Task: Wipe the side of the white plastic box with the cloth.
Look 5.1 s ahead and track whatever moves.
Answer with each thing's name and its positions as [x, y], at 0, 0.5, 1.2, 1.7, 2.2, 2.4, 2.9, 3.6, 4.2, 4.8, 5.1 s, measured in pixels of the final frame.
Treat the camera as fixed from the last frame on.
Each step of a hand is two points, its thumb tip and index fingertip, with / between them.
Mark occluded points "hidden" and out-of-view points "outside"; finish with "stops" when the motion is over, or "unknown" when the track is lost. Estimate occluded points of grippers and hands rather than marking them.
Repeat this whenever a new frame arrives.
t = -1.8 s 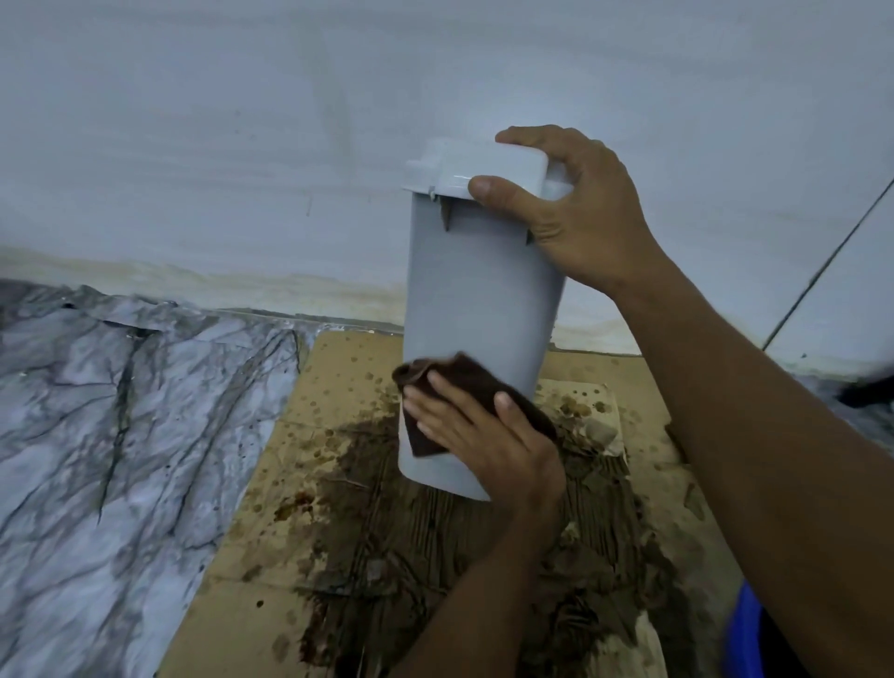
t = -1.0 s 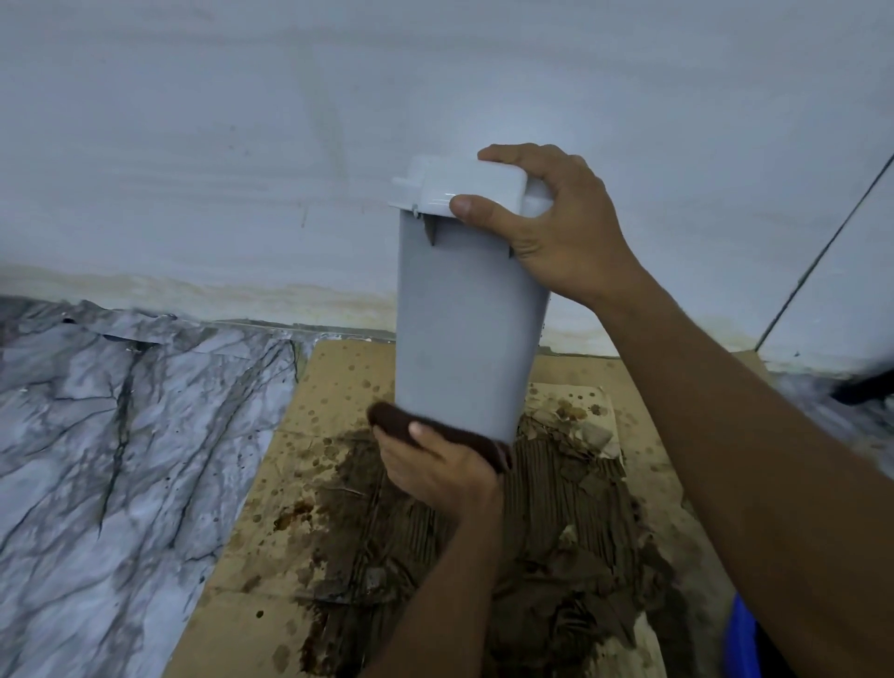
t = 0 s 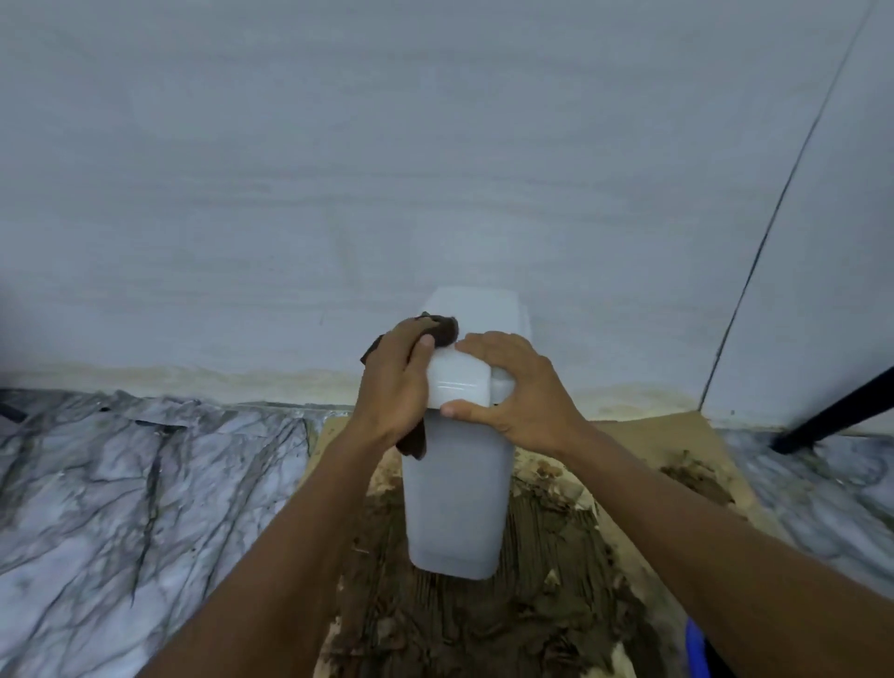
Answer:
white plastic pedal bin: [464, 426] [497, 435] [507, 450] [528, 451] [514, 449] [502, 449] [507, 439] [499, 440] [485, 445] [490, 420] [487, 413]
dark brown cloth: [413, 361] [462, 408] [459, 410] [498, 406] [469, 401] [439, 387] [420, 359] [409, 376] [392, 375] [432, 356] [437, 356]
left hand: [424, 335]/[439, 322] [477, 394]/[474, 360] [478, 398]/[491, 364] [583, 433]/[550, 377] [539, 438]/[524, 371] [493, 433]/[489, 368] [466, 391]/[464, 345] [462, 397]/[459, 365] [441, 396]/[439, 369] [452, 390]/[458, 349] [461, 390]/[460, 354]
right hand: [445, 412]/[460, 345] [508, 378]/[497, 358] [527, 408]/[524, 369] [560, 382]/[543, 359] [525, 361]/[515, 335] [511, 359]/[509, 332] [526, 357]/[535, 332] [552, 409]/[540, 364] [539, 421]/[526, 381] [532, 353]/[525, 329] [530, 327]/[528, 310]

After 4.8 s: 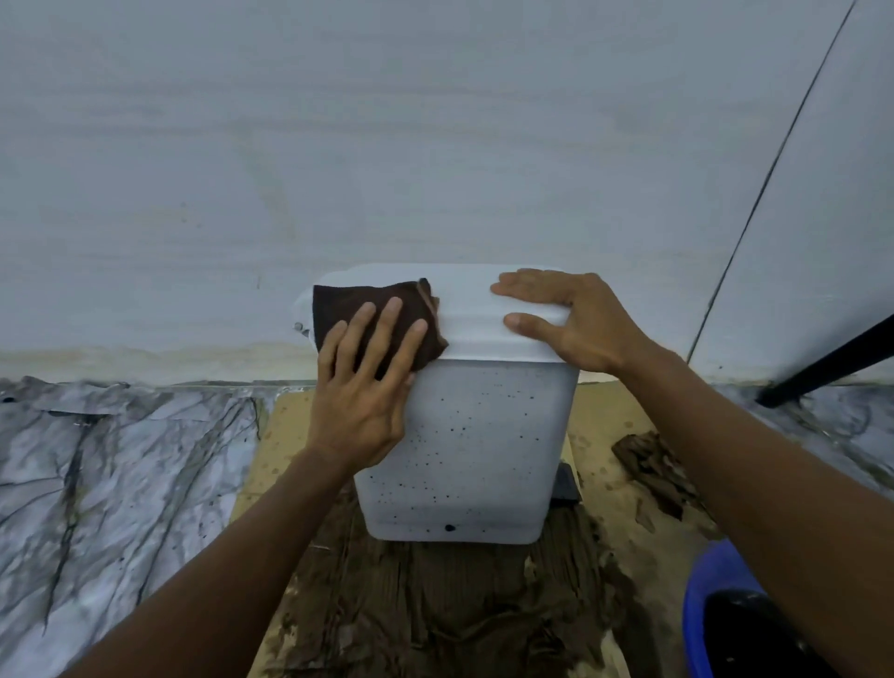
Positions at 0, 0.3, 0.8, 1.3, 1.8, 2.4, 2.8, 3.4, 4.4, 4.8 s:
white plastic pedal bin: [455, 403] [454, 391] [452, 385] [455, 382] [454, 383] [460, 380] [458, 382] [457, 378] stops
dark brown cloth: [377, 324] [387, 323] [447, 355] [455, 343] [432, 342] [483, 340] [516, 472] [507, 515] [407, 381] [421, 417]
left hand: [407, 366]/[411, 314] [420, 365]/[416, 319] [481, 381]/[470, 338] [490, 362]/[462, 318] [467, 355]/[433, 321] [523, 350]/[493, 315] [508, 498]/[546, 462] [488, 541]/[537, 516] [433, 405]/[417, 360] [437, 443]/[430, 398]
right hand: [507, 314]/[497, 283] [503, 281]/[501, 259] [507, 285]/[514, 264] [515, 288]/[522, 263] [515, 288]/[520, 264] [527, 292]/[528, 265] [524, 290]/[525, 264] [527, 286]/[528, 260] stops

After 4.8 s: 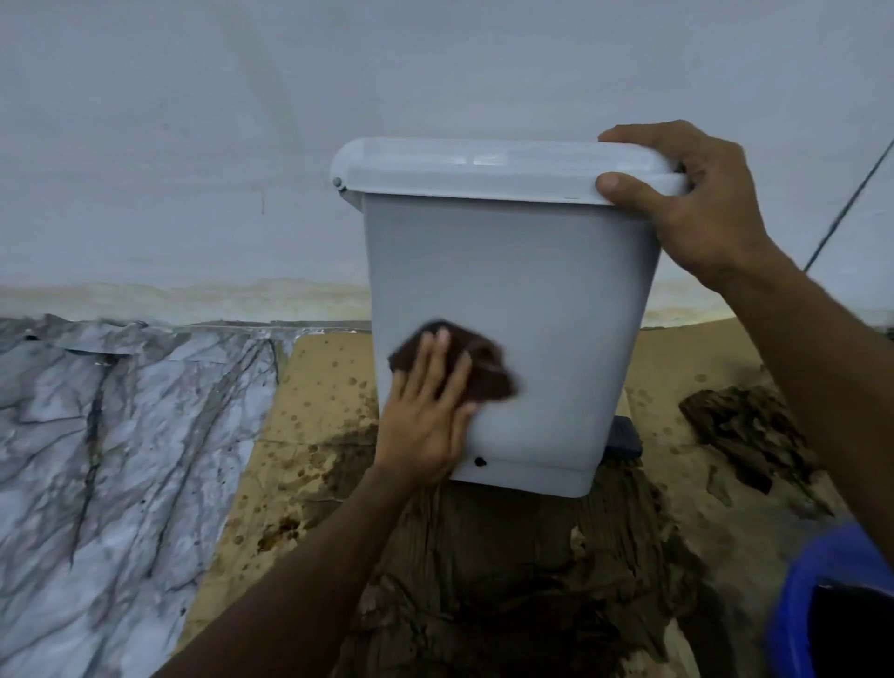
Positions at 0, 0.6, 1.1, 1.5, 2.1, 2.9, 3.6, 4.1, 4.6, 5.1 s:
white plastic pedal bin: [503, 310] [502, 311] [502, 308] [504, 315] [500, 320] [500, 390] [404, 455] [387, 489] [482, 477] [564, 505]
dark brown cloth: [451, 363] [491, 355] [488, 436] [442, 290] [419, 256] [482, 249] [264, 320] [254, 333] [386, 303] [455, 311]
left hand: [470, 395]/[462, 340] [538, 367]/[485, 331] [536, 418]/[467, 420] [481, 314]/[443, 268] [470, 275]/[420, 226] [540, 274]/[536, 222] [294, 327]/[317, 265] [288, 330]/[301, 274] [443, 316]/[439, 259] [505, 351]/[509, 276]
right hand: [606, 173]/[610, 138] [600, 173]/[608, 137] [599, 177]/[607, 140] [599, 178]/[607, 140] [600, 186]/[605, 144] [618, 389]/[612, 260] [415, 455]/[435, 283] [377, 566]/[419, 434] [564, 609]/[555, 347] outside/[668, 379]

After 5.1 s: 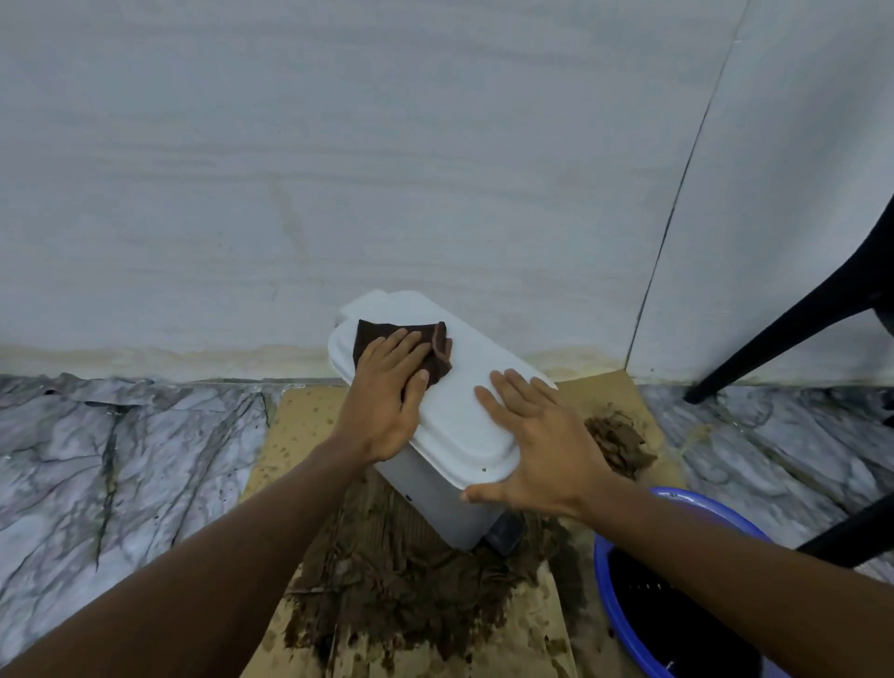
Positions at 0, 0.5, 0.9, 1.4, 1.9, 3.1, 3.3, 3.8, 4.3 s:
white plastic pedal bin: [441, 424] [461, 413] [431, 403] [436, 429] [435, 429] [435, 429] [435, 429] [424, 395] [422, 392]
dark brown cloth: [402, 354] [427, 351] [402, 327] [396, 404] [386, 412] [391, 416] [397, 416] [397, 374] [390, 382]
left hand: [420, 367]/[425, 340] [445, 353]/[448, 330] [408, 314]/[417, 299] [384, 405]/[398, 362] [379, 429]/[391, 381] [390, 434]/[393, 387] [410, 434]/[398, 378] [414, 382]/[403, 341] [404, 384]/[390, 342]
right hand: [459, 491]/[477, 376] [474, 463]/[481, 367] [388, 402]/[436, 329] [438, 463]/[439, 367] [434, 461]/[448, 358] [436, 457]/[450, 357] [434, 456]/[449, 356] [414, 413]/[432, 333] [417, 406]/[431, 333]

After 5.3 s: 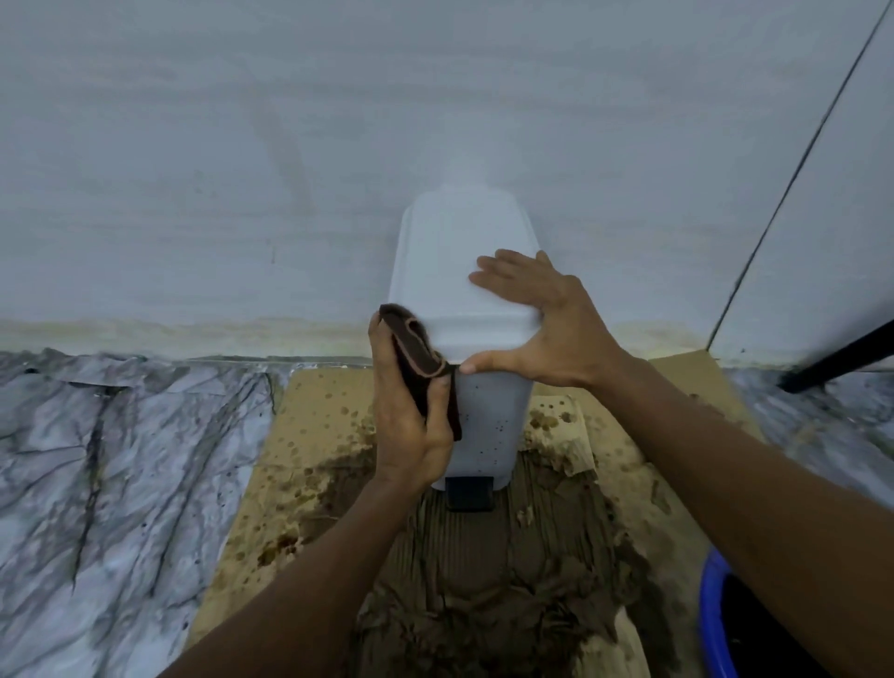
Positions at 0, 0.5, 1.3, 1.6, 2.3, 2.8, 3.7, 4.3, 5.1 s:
white plastic pedal bin: [468, 347] [477, 352] [475, 356] [474, 354] [495, 450] [477, 455] [470, 366] [467, 368] [461, 365]
dark brown cloth: [420, 366] [419, 358] [417, 349] [420, 345] [421, 421] [403, 444] [451, 318] [472, 371] [473, 432]
left hand: [440, 363]/[380, 314] [407, 329]/[414, 283] [409, 299]/[422, 270] [408, 299]/[421, 271] [405, 349]/[420, 318] [381, 390]/[400, 354] [476, 337]/[439, 282] [497, 409]/[507, 354] [477, 460]/[508, 426]
right hand: [463, 367]/[471, 274] [475, 392]/[480, 288] [467, 395]/[476, 294] [467, 395]/[480, 293] [489, 499]/[499, 352] [469, 492]/[471, 382] [477, 241]/[488, 210] [472, 248]/[488, 216] [464, 251]/[482, 217]

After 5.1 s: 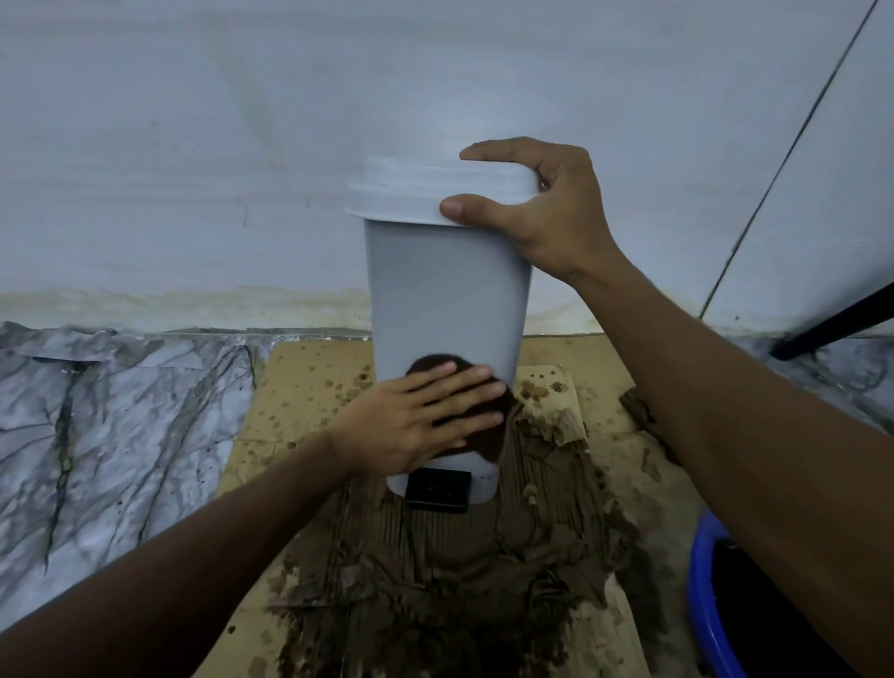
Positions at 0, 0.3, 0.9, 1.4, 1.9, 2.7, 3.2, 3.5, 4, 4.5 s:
dark brown cloth: [461, 401] [496, 428] [487, 427] [433, 343] [430, 310] [398, 461] [396, 466] [413, 385] [437, 367] [422, 363]
left hand: [465, 431]/[498, 395] [480, 464]/[494, 446] [472, 467]/[497, 448] [450, 361]/[455, 310] [459, 325]/[433, 269] [368, 437]/[407, 433] [368, 427]/[408, 427] [381, 344]/[383, 332] [471, 394]/[465, 333] [454, 359]/[414, 303]
right hand: [449, 197]/[469, 160] [448, 198]/[468, 164] [447, 199]/[469, 165] [445, 197]/[465, 161] [439, 198]/[460, 162] [437, 191]/[458, 160] [432, 194]/[455, 164] [441, 187]/[464, 157] [431, 196]/[454, 162] [424, 221]/[453, 177]

